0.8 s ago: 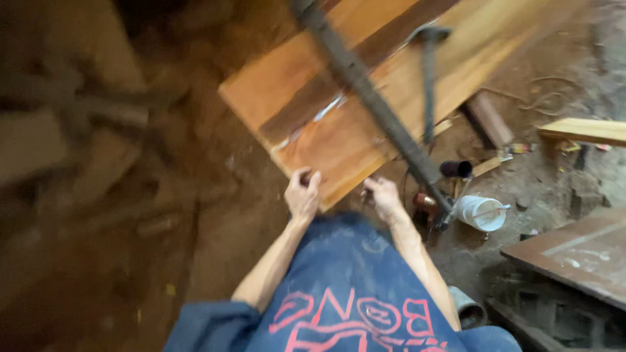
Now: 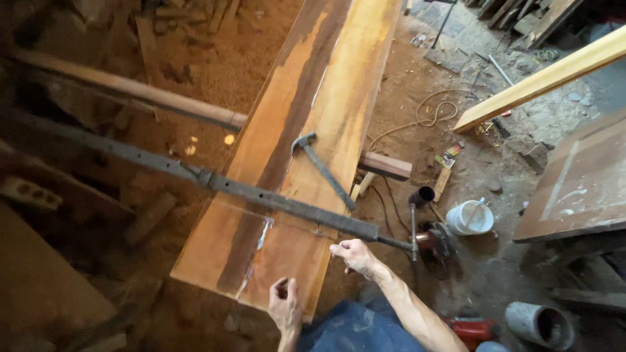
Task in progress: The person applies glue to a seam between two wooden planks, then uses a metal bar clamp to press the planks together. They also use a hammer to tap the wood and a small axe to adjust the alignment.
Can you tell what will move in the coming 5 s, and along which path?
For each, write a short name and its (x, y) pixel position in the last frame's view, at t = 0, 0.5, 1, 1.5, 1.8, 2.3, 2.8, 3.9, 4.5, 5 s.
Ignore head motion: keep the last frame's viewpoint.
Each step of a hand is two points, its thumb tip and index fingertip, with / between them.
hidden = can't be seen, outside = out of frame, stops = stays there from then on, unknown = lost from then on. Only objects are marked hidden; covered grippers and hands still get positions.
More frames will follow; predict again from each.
small axe with wooden handle: hidden outside outside outside outside outside outside outside (426, 13) outside
left hand: (292, 282)/(286, 281) (373, 232)/(363, 229) (512, 188)/(503, 186) (467, 118)/(463, 127) (434, 53)/(433, 50) outside outside (385, 65)/(382, 71) (397, 61)/(394, 68) (418, 47)/(416, 54)
right hand: (333, 248)/(338, 259) (391, 223)/(393, 232) (538, 195)/(543, 206) (502, 154)/(503, 158) (469, 61)/(472, 67) (433, 3)/(431, 8) outside outside (418, 20)/(400, 27) (413, 1)/(410, 14)

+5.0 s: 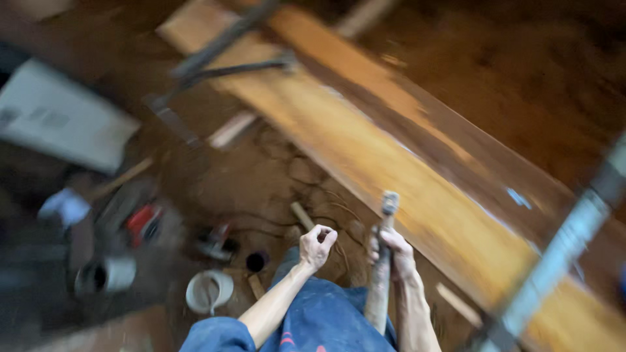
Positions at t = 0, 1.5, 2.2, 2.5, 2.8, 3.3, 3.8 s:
small axe with wooden handle: (383, 256) (142, 83) (137, 48) (134, 37) (122, 24) (140, 34) (146, 24)
left hand: (334, 232)/(331, 232) (105, 160)/(109, 162) (131, 49)/(134, 53) (143, 35)/(146, 39) (132, 2)/(135, 5) outside (174, 10)/(174, 18)
right hand: (386, 235)/(377, 230) (133, 76)/(144, 79) (136, 35)/(147, 46) (140, 25)/(149, 35) (137, 15)/(142, 24) (155, 39)/(156, 41) (153, 43)/(154, 39)

